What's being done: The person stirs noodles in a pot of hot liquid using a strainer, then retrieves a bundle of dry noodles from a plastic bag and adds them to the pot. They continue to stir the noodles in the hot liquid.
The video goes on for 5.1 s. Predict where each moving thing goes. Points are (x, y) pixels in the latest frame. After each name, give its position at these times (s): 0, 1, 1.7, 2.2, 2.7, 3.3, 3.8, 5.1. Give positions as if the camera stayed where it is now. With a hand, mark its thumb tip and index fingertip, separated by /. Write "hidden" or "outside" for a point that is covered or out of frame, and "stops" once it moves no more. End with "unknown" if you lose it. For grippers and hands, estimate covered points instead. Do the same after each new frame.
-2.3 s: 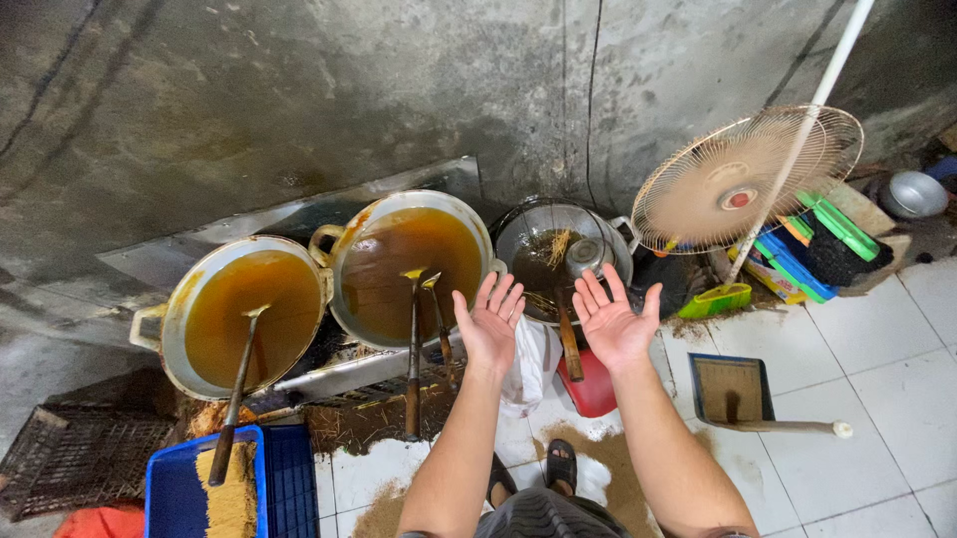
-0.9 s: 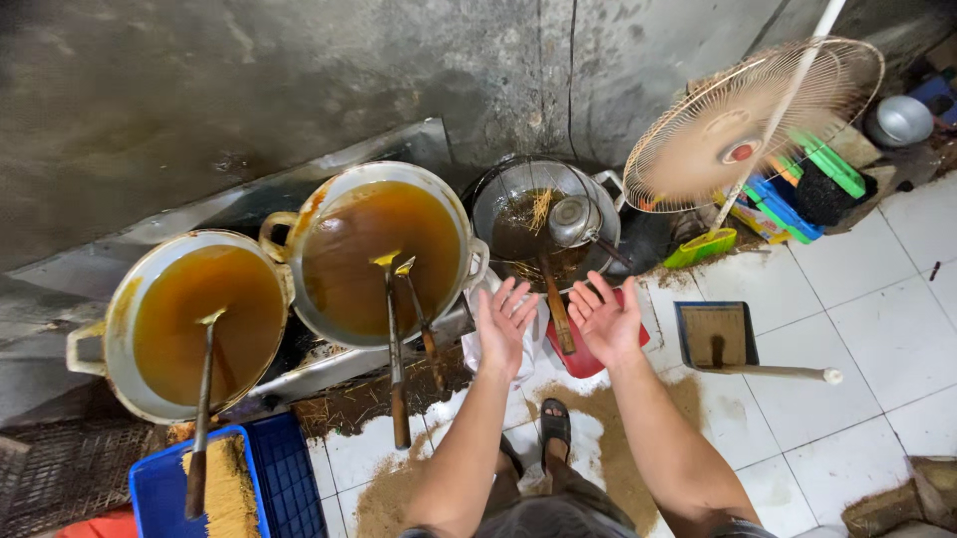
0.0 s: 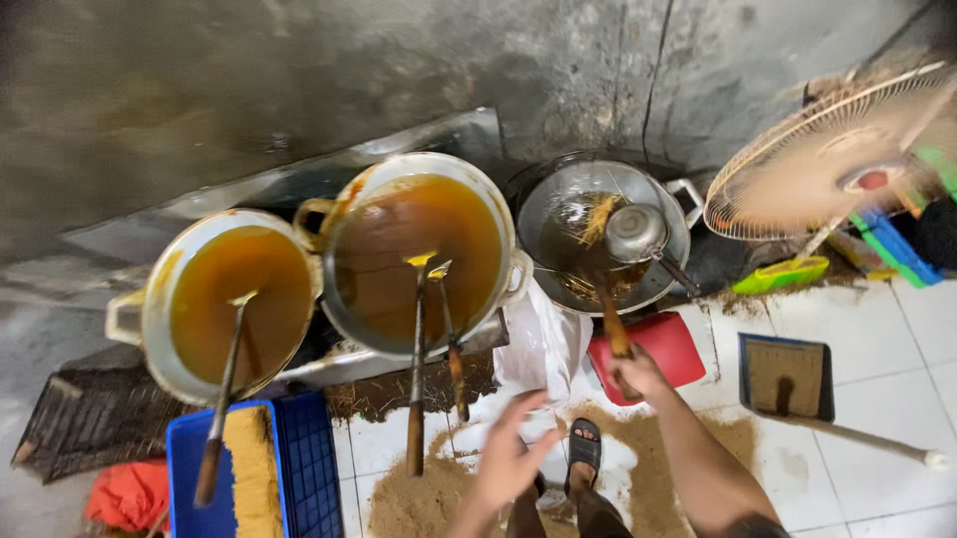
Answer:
wire mesh strainer with wooden handle: (589, 239) (581, 226) (411, 207) (378, 285) (396, 243) (385, 282) (390, 239) (408, 171)
long metal spatula with wooden handle: (417, 359) (427, 347) (361, 346) (351, 337) (346, 327) (314, 344) (308, 344) (306, 330)
left hand: (553, 432)/(544, 394) (453, 394)/(457, 397) (376, 436)/(379, 439) (353, 439)/(354, 443) (352, 439)/(353, 444) (321, 440)/(324, 444) (315, 443)/(321, 444) (328, 437)/(332, 439)
right hand: (605, 363)/(608, 354) (651, 420)/(648, 412) (541, 314)/(535, 261) (467, 404)/(471, 371) (483, 370)/(500, 322) (472, 399)/(483, 352) (492, 371)/(499, 320) (544, 307)/(546, 250)

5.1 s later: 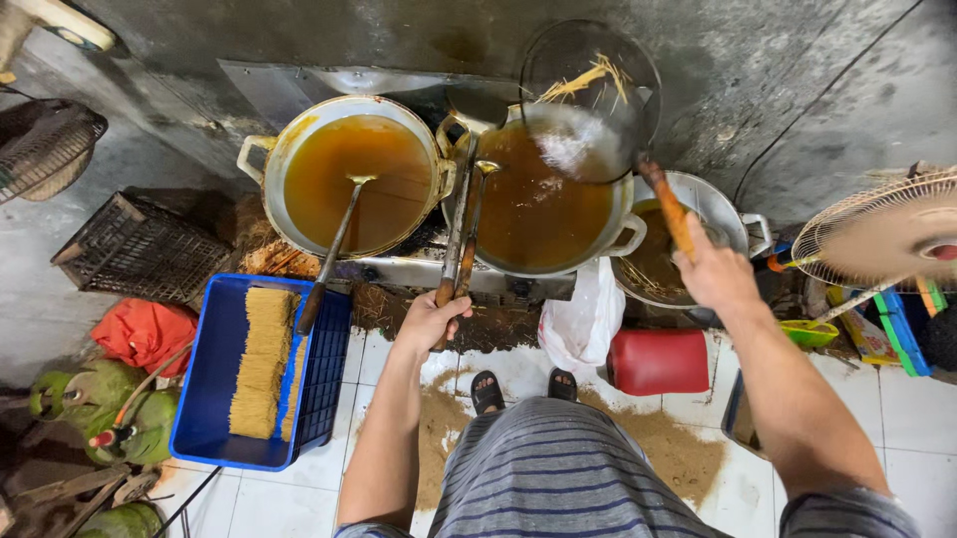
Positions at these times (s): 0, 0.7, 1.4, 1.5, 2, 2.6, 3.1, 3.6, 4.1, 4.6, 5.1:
wire mesh strainer with wooden handle: (595, 111) (535, 199) (542, 190) (543, 188) (570, 186) (574, 154) (569, 167) (618, 159) (704, 204) (681, 223) (679, 229)
long metal spatula with wooden handle: (458, 212) (451, 224) (446, 221) (446, 220) (424, 190) (491, 254) (498, 265) (498, 273) (527, 241) (528, 260) (528, 260)
left hand: (466, 299)/(464, 304) (461, 303)/(460, 308) (457, 299)/(457, 303) (457, 297)/(456, 302) (444, 269)/(442, 276) (501, 303)/(501, 308) (509, 311)/(508, 315) (506, 304)/(508, 314) (565, 276)/(543, 251) (673, 350)/(670, 317) (643, 390)/(644, 361)
right hand: (677, 255)/(694, 211) (595, 309)/(602, 276) (616, 305)/(620, 278) (616, 309)/(620, 284) (633, 326)/(632, 297) (626, 321)/(631, 289) (607, 323)/(613, 293) (653, 327)/(660, 296) (698, 336)/(712, 308) (656, 318)/(677, 298) (647, 334)/(672, 321)

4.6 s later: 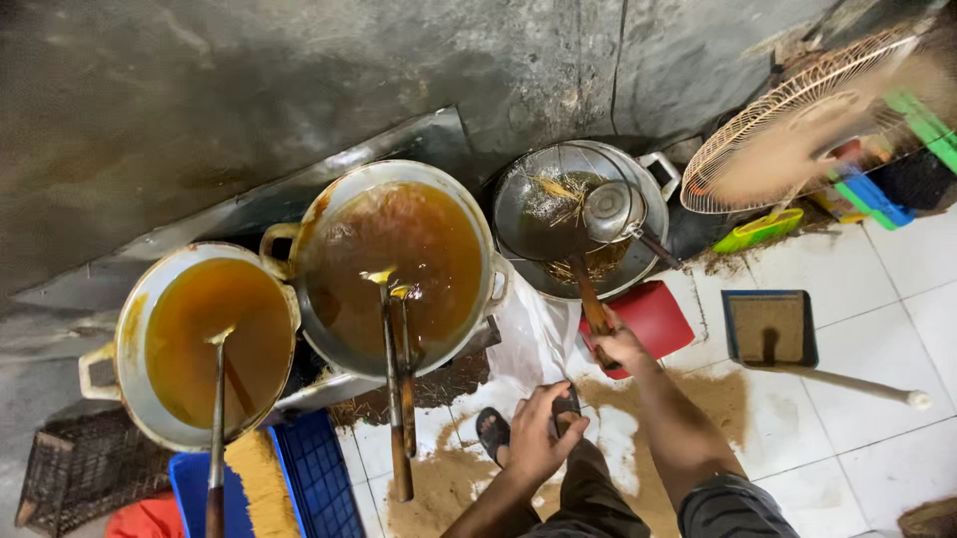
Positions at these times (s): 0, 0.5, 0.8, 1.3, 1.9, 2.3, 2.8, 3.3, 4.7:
wire mesh strainer with wooden handle: (570, 214) (571, 221) (577, 237) (577, 237) hidden hidden hidden hidden hidden
left hand: (582, 422)/(564, 384) (581, 460)/(572, 422) outside/(673, 503) outside outside outside outside outside outside
right hand: (584, 336)/(600, 298) (586, 353)/(606, 325) (705, 454)/(730, 446) outside outside outside outside outside outside

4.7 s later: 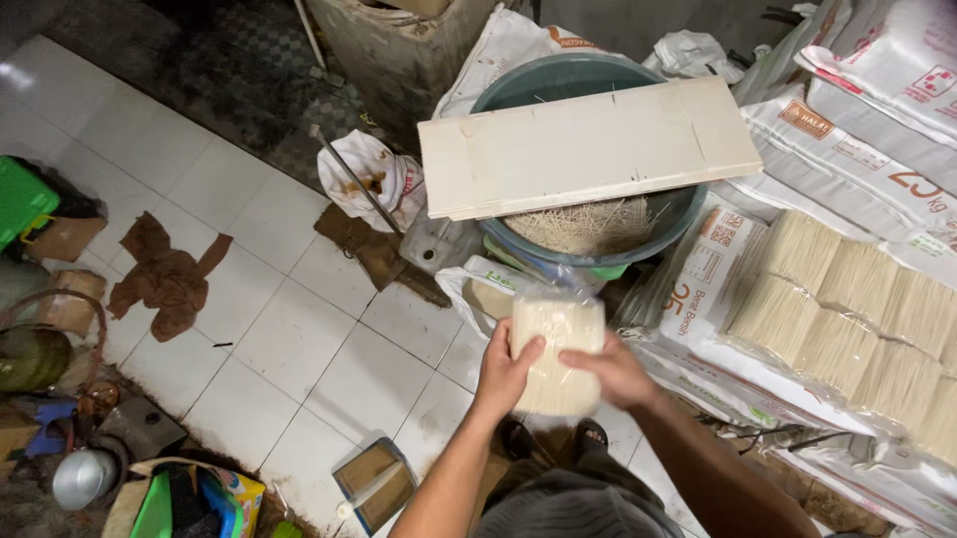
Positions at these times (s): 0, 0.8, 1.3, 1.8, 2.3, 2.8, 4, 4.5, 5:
bundle of dry noodles in clear plastic bag: (556, 353) (613, 139) (596, 113) (589, 117) (585, 123) (590, 106) (607, 99) (599, 103) (594, 103)
left hand: (539, 340)/(531, 326) (615, 168)/(597, 137) (609, 135)/(588, 112) (600, 163)/(559, 107) (599, 146)/(568, 98) (605, 132)/(584, 91) (614, 119)/(594, 72) (610, 122)/(593, 84) (610, 129)/(583, 86)
right hand: (562, 356)/(558, 329) (615, 184)/(620, 141) (599, 136)/(594, 114) (572, 160)/(572, 121) (578, 158)/(579, 132) (591, 134)/(596, 95) (600, 125)/(603, 92) stops

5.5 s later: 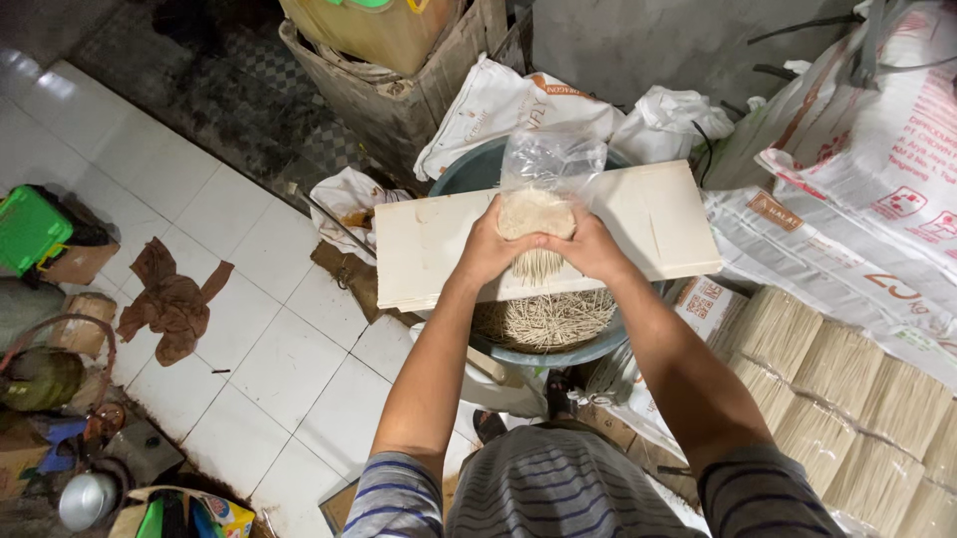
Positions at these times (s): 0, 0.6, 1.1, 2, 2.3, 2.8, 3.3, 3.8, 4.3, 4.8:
bundle of dry noodles in clear plastic bag: (538, 217) (534, 214) (535, 205) (531, 225) (521, 222) (527, 218) (536, 197) (538, 222) (525, 212) (527, 214)
left hand: (545, 241)/(527, 201) (543, 239)/(524, 196) (534, 224)/(518, 186) (525, 244)/(509, 213) (521, 240)/(509, 207) (531, 238)/(521, 205) (523, 210)/(519, 178) (524, 238)/(523, 213) (524, 234)/(504, 192) (524, 239)/(507, 200)
right hand: (542, 240)/(551, 206) (541, 228)/(540, 209) (536, 218)/(537, 193) (532, 248)/(547, 204) (523, 242)/(526, 218) (522, 236)/(522, 203) (520, 220)/(518, 194) (540, 245)/(541, 211) (525, 221)/(533, 187) (532, 229)/(527, 206)

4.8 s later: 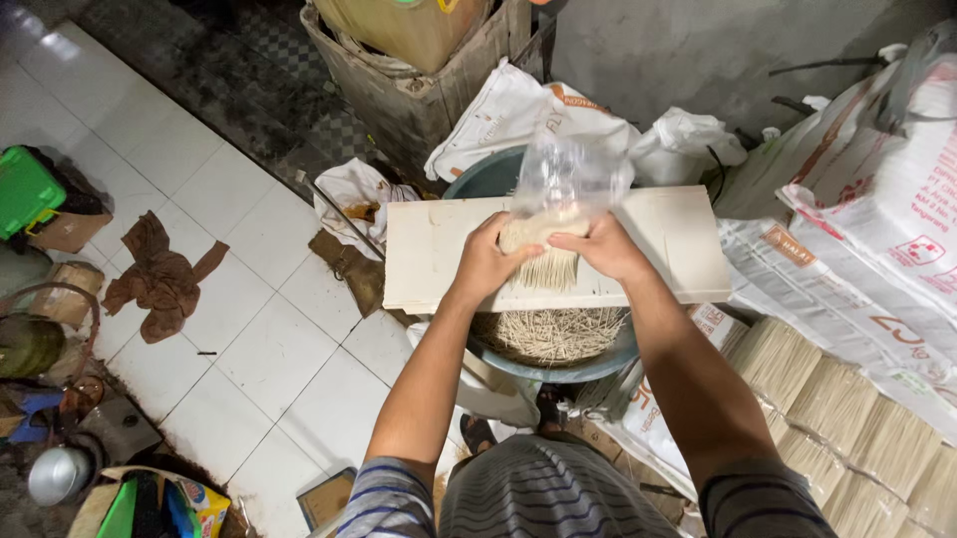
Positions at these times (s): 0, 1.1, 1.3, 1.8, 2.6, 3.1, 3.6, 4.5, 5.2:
bundle of dry noodles in clear plastic bag: (547, 229) (539, 229) (541, 227) (547, 227) (558, 276) (521, 214) (517, 225) (486, 196) (556, 232)
left hand: (543, 255)/(528, 214) (541, 252)/(521, 207) (542, 253)/(524, 210) (550, 252)/(541, 216) (548, 287)/(541, 260) (515, 238)/(500, 208) (521, 251)/(507, 224) (466, 209)/(454, 179) (548, 245)/(527, 208)
right hand: (550, 244)/(547, 220) (543, 245)/(545, 222) (543, 245)/(543, 222) (546, 244)/(545, 225) (557, 290)/(549, 268) (524, 236)/(532, 199) (520, 244)/(522, 220) (477, 202)/(479, 181) (563, 246)/(563, 212)

